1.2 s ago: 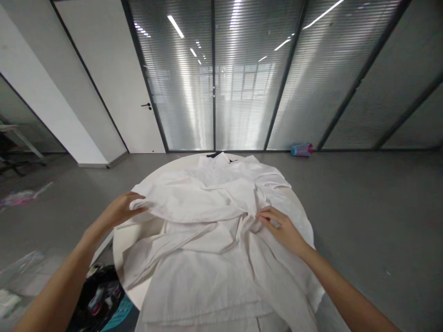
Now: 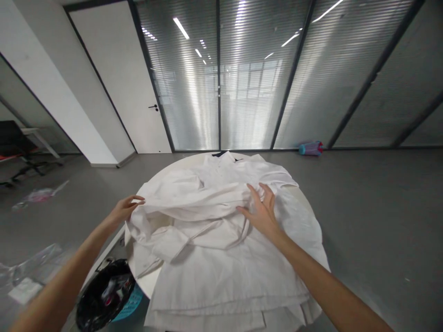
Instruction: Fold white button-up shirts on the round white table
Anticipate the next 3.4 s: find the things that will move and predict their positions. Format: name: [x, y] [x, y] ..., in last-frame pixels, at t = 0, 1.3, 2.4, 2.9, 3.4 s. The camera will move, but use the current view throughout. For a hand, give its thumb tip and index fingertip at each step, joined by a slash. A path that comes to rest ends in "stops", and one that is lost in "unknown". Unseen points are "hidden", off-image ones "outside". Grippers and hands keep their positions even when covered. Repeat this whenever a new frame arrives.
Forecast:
white long-sleeved button-up shirt: [197, 214] [186, 216] [206, 153] [212, 211] [216, 245]
left hand: [145, 204]/[144, 201] [209, 234]/[230, 246] [69, 154]/[86, 164] unknown
right hand: [241, 207]/[247, 187] [191, 168]/[184, 169] [352, 56]/[310, 89] unknown

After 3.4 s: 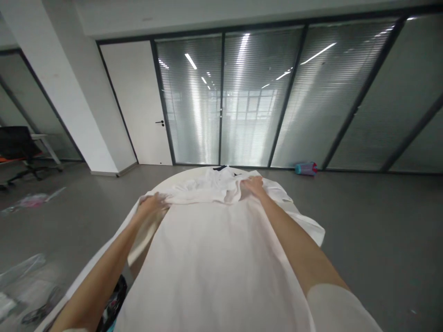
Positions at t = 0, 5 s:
white long-sleeved button-up shirt: [215, 254] [214, 226]
left hand: [164, 202]/[159, 193] [206, 176]/[207, 172]
right hand: [245, 176]/[247, 174] [221, 178]/[223, 170]

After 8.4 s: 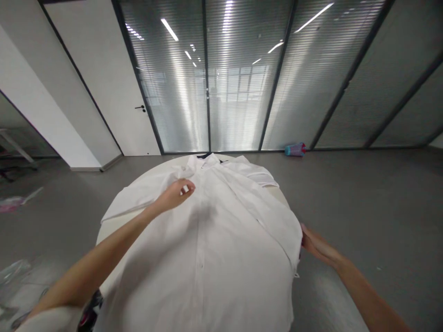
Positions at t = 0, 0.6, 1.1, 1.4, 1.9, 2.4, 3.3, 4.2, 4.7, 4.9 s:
white long-sleeved button-up shirt: hidden [224, 207] [226, 203] [237, 186] [200, 204] [184, 200] [184, 200] [187, 222] [193, 222] [194, 222]
left hand: [192, 190]/[195, 191] [223, 167]/[221, 166] [230, 164]/[229, 160] [175, 163]/[177, 161] [144, 188]/[139, 186] [156, 192]/[153, 183] [141, 229]/[138, 219] [122, 267]/[121, 243] [124, 286]/[129, 269] [118, 269]/[118, 258]

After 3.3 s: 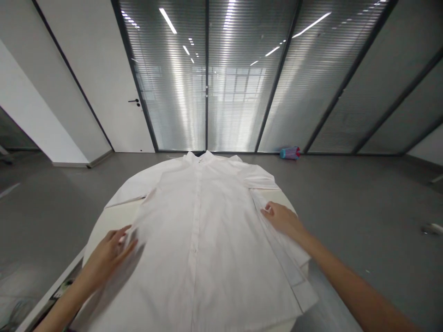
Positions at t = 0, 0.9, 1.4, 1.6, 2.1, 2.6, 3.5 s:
white long-sleeved button-up shirt: [197, 221] [195, 238] [198, 234] [200, 234] [202, 226] stops
left hand: [138, 242]/[134, 229] [116, 293]/[114, 261] [118, 318]/[124, 292] [111, 297]/[110, 280] [180, 246]/[182, 225] [198, 229]/[200, 215] [202, 211]/[205, 202]
right hand: [262, 210]/[265, 213] [263, 259]/[264, 256] [279, 265]/[275, 247] [281, 258]/[280, 251] [242, 235]/[239, 218] [245, 234]/[244, 216] [236, 215]/[236, 208]

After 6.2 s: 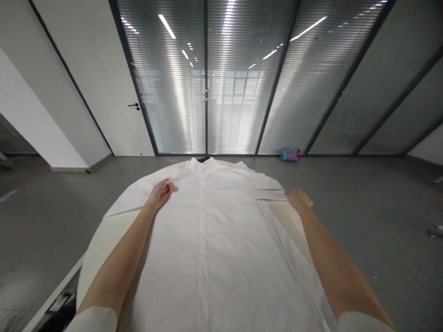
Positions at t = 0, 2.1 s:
right hand: [284, 191]/[287, 191] [304, 169]/[314, 160]

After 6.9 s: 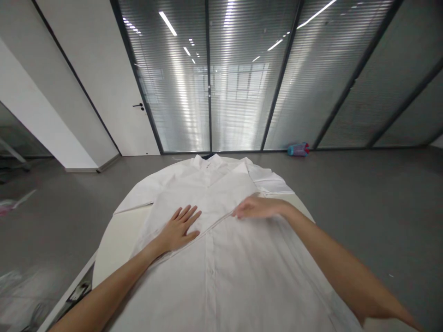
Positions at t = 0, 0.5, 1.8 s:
right hand: [236, 203]/[231, 208] [258, 166]/[247, 166] [263, 168]/[254, 165]

